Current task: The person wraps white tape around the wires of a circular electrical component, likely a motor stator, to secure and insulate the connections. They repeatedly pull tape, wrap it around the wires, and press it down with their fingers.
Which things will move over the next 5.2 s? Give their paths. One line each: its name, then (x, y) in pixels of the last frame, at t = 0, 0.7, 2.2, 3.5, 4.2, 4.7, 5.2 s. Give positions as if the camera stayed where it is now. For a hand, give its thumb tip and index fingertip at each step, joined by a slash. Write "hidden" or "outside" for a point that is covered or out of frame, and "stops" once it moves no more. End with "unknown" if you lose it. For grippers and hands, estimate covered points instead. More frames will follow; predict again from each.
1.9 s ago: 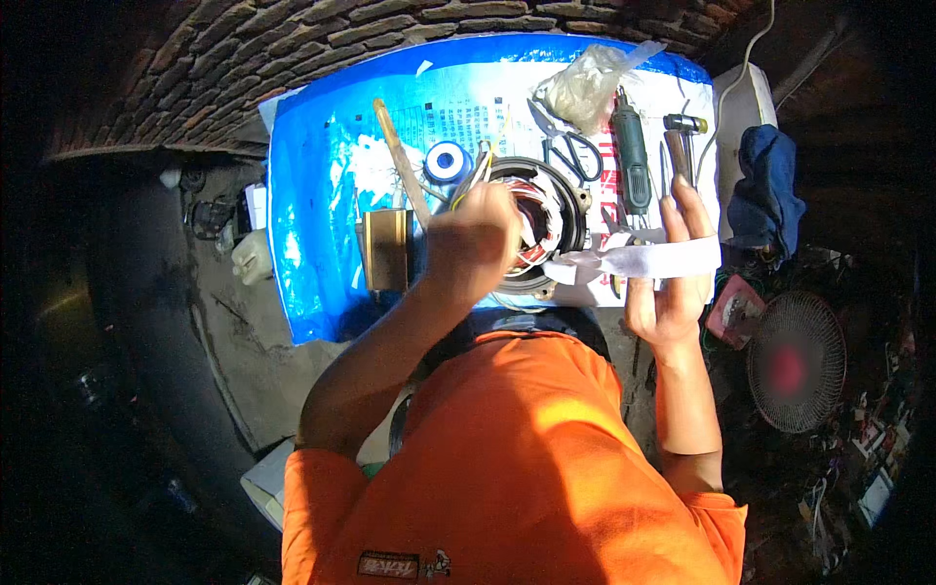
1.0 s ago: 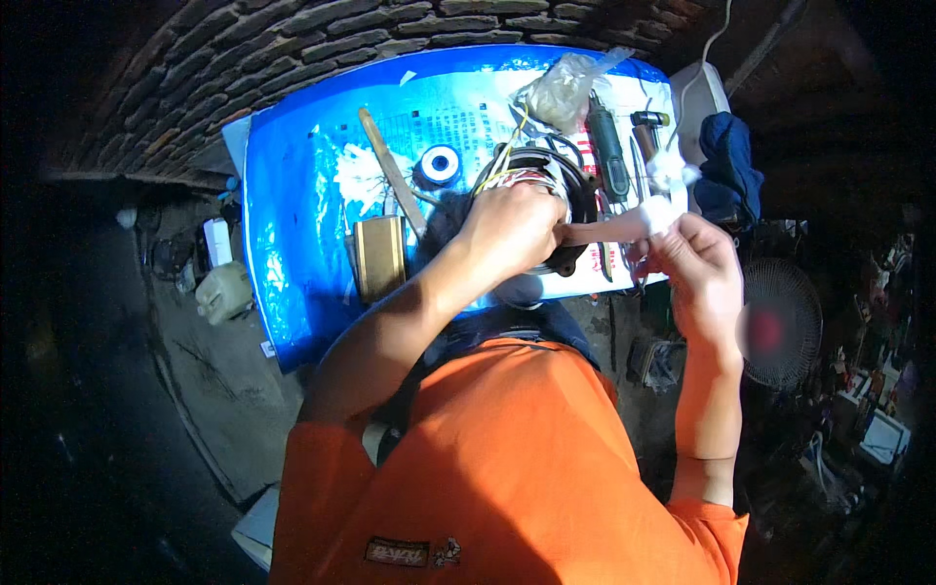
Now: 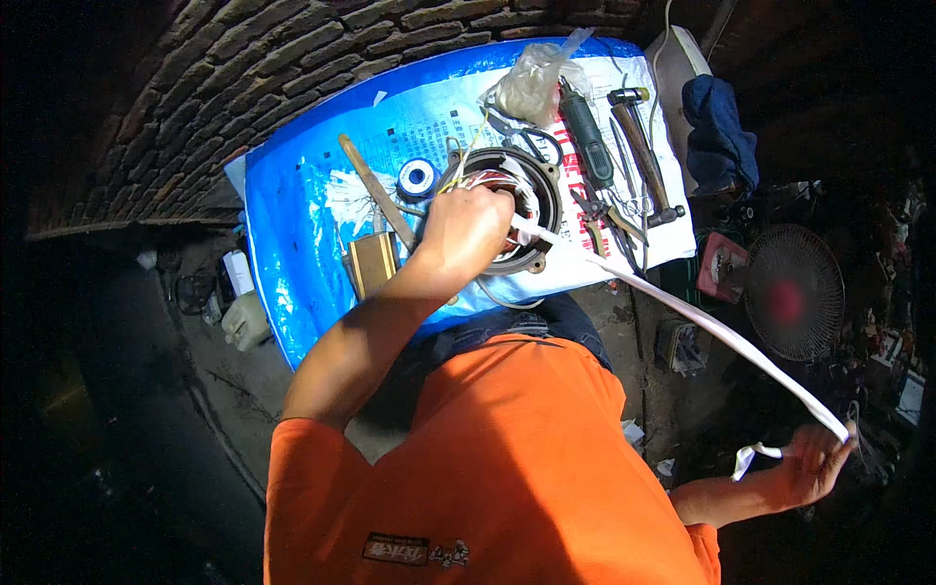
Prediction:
long white cloth tape strip: (708, 325) (695, 310) (650, 211) (571, 166) (537, 207) (523, 195) (522, 197)
left hand: (499, 221)/(492, 217) (523, 216)/(499, 217) (495, 229)/(481, 228) (505, 246)/(493, 220) (508, 225)/(513, 214) (496, 212)/(497, 188) (517, 216)/(500, 223)
right hand: (854, 445)/(843, 436) (831, 362)/(812, 371) (719, 214)/(710, 230) (576, 158)/(590, 138) (537, 191)/(544, 205) (528, 198)/(532, 206) (516, 198)/(529, 213)

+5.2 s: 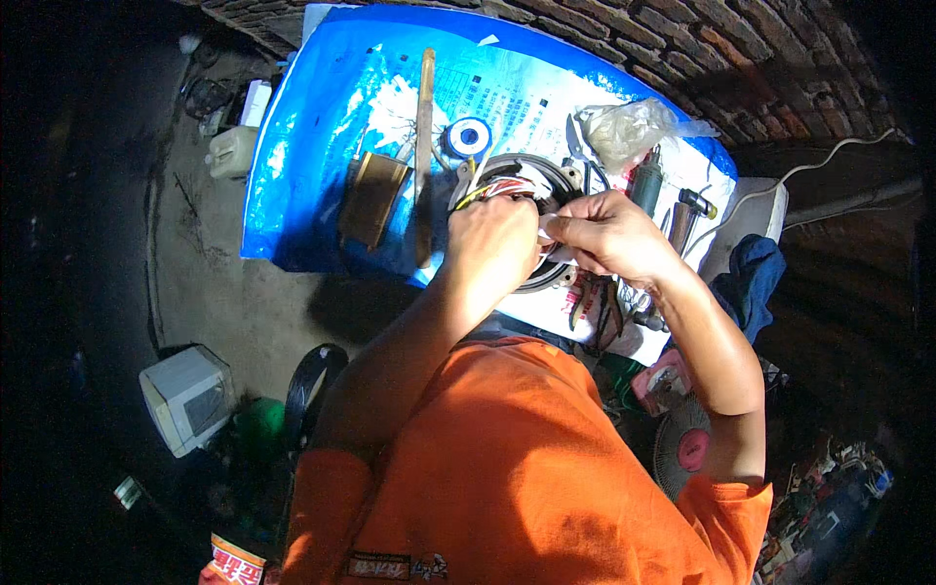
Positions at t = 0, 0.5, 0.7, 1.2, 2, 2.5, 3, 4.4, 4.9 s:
long white cloth tape strip: (551, 227) (549, 267) (554, 260) (561, 260) (549, 279) (543, 280) (556, 273) (487, 369) (492, 359)
left hand: (534, 238)/(515, 232) (542, 282)/(524, 280) (558, 293)/(551, 277) (542, 269)/(523, 261) (528, 266)/(536, 253) (516, 279)/(524, 267) (523, 276)/(537, 264) (537, 249)/(544, 243) (553, 231)/(517, 213)
right hand: (548, 228)/(548, 249) (542, 232)/(559, 278) (551, 260)/(557, 273) (555, 241)/(554, 259) (547, 302)/(557, 322) (542, 286)/(547, 303) (557, 294)/(571, 314) (501, 396)/(488, 420) (441, 388)/(433, 408)

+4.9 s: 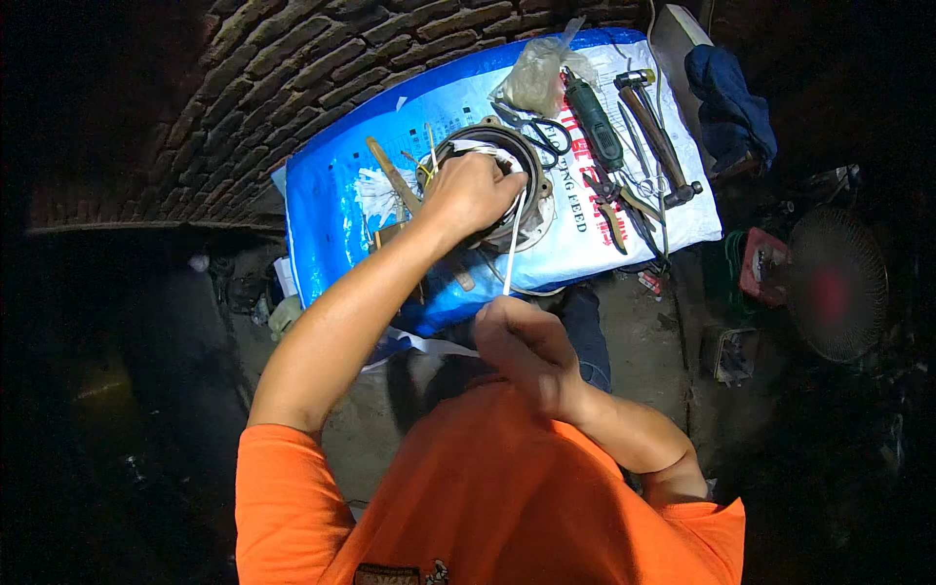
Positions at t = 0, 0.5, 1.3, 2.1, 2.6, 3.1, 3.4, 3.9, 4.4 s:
long white cloth tape strip: (509, 278) (491, 291) (533, 235) (624, 138) (559, 195) (564, 173) (557, 192) (562, 168) (542, 175)
left hand: (521, 179)/(492, 190) (526, 181)/(505, 175) (543, 253)/(567, 269) (528, 317)/(528, 301) (552, 290)/(548, 243) (522, 314)/(499, 280) (518, 306)/(493, 272) (509, 261)/(502, 231) (503, 200)/(499, 196)
right hand: (482, 330)/(490, 355) (456, 328)/(473, 363) (589, 288)/(583, 299) (672, 71)/(674, 79) (585, 244)/(567, 237) (566, 159)/(573, 167) (557, 185)/(563, 192) (574, 218)/(542, 202) (549, 197)/(547, 192)

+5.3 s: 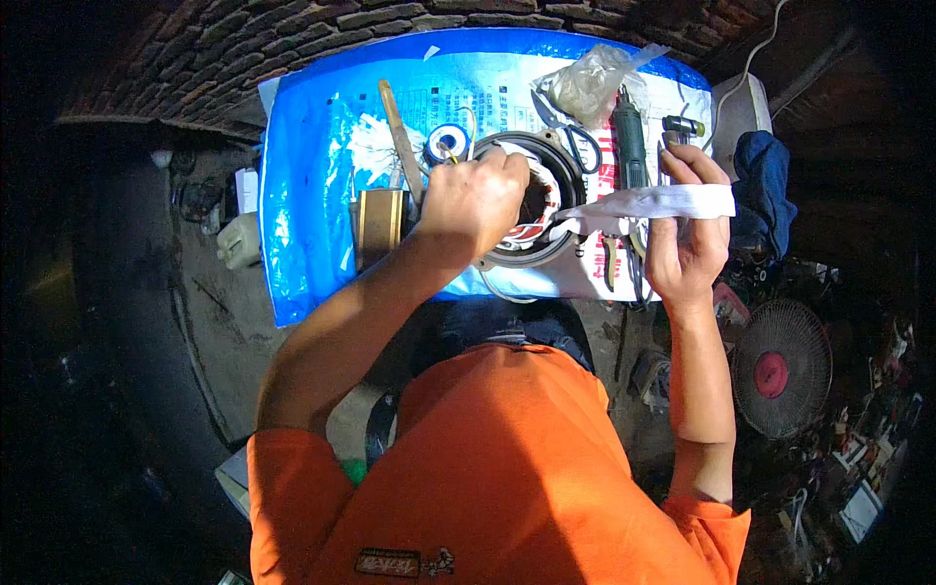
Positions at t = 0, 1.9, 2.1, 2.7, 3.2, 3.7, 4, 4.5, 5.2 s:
long white cloth tape strip: (655, 202) (599, 199) (602, 225) (663, 270) (556, 166) (534, 119) (649, 145) (664, 166) (717, 198)
left hand: (515, 187)/(503, 182) (500, 154)/(506, 119) (509, 200)/(519, 180) (391, 108)/(408, 105) (450, 118)/(512, 131) (432, 216)/(461, 176) (396, 249)/(383, 221) (541, 195)/(536, 183) (530, 204)/(518, 192)
right hand: (657, 198)/(663, 159) (609, 206)/(612, 219) (641, 215)/(634, 251) (767, 321)/(757, 333) (628, 200)/(608, 178) (609, 102)/(583, 103) (764, 168)/(753, 165) (740, 185)/(751, 184) (876, 234)/(857, 246)

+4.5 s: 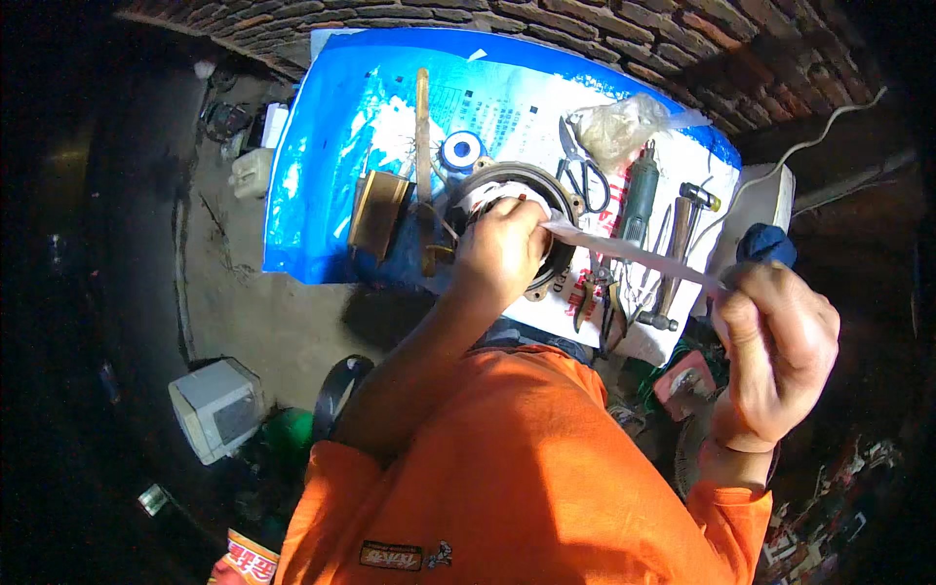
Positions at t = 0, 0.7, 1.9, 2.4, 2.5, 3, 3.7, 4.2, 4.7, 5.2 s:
long white cloth tape strip: (641, 256) (692, 295) (715, 264) (718, 259) (717, 255) (713, 242) (693, 198) (580, 227) (541, 191) (564, 246)
left hand: (535, 228)/(534, 216) (524, 232)/(517, 218) (521, 223)/(504, 225) (523, 232)/(512, 225) (517, 229)/(506, 224) (508, 217)/(489, 211) (520, 223)/(504, 230) (543, 231)/(521, 231) (513, 207)/(501, 198) (558, 258)/(550, 249)
right hand: (709, 300)/(725, 300) (843, 385)/(821, 386) (863, 342)/(847, 344) (853, 331)/(832, 342) (852, 327)/(830, 339) (838, 315)/(811, 323) (808, 294)/(780, 301) (623, 248)/(643, 209) (564, 213)/(574, 202) (540, 221)/(584, 255)

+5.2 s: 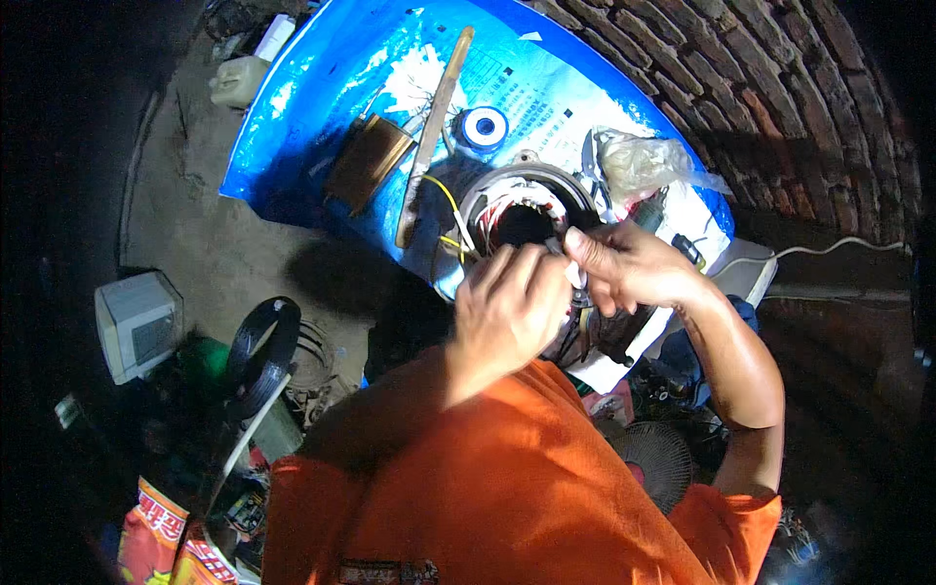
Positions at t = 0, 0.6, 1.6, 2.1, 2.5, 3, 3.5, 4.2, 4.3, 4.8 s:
left hand: (564, 280)/(559, 268) (537, 289)/(541, 249) (551, 283)/(549, 271) (560, 294)/(549, 260) (549, 274)/(536, 270) (539, 276)/(535, 272) (533, 279)/(535, 275) (550, 276)/(543, 261) (546, 274)/(534, 254) (555, 263)/(538, 248)
right hand: (562, 240)/(586, 283) (560, 286)/(562, 306) (571, 278)/(569, 292) (585, 283)/(591, 299) (587, 285)/(597, 301) (561, 281)/(595, 284) (573, 290)/(576, 298) (582, 280)/(594, 295) (580, 276)/(597, 294) (561, 246)/(567, 275)

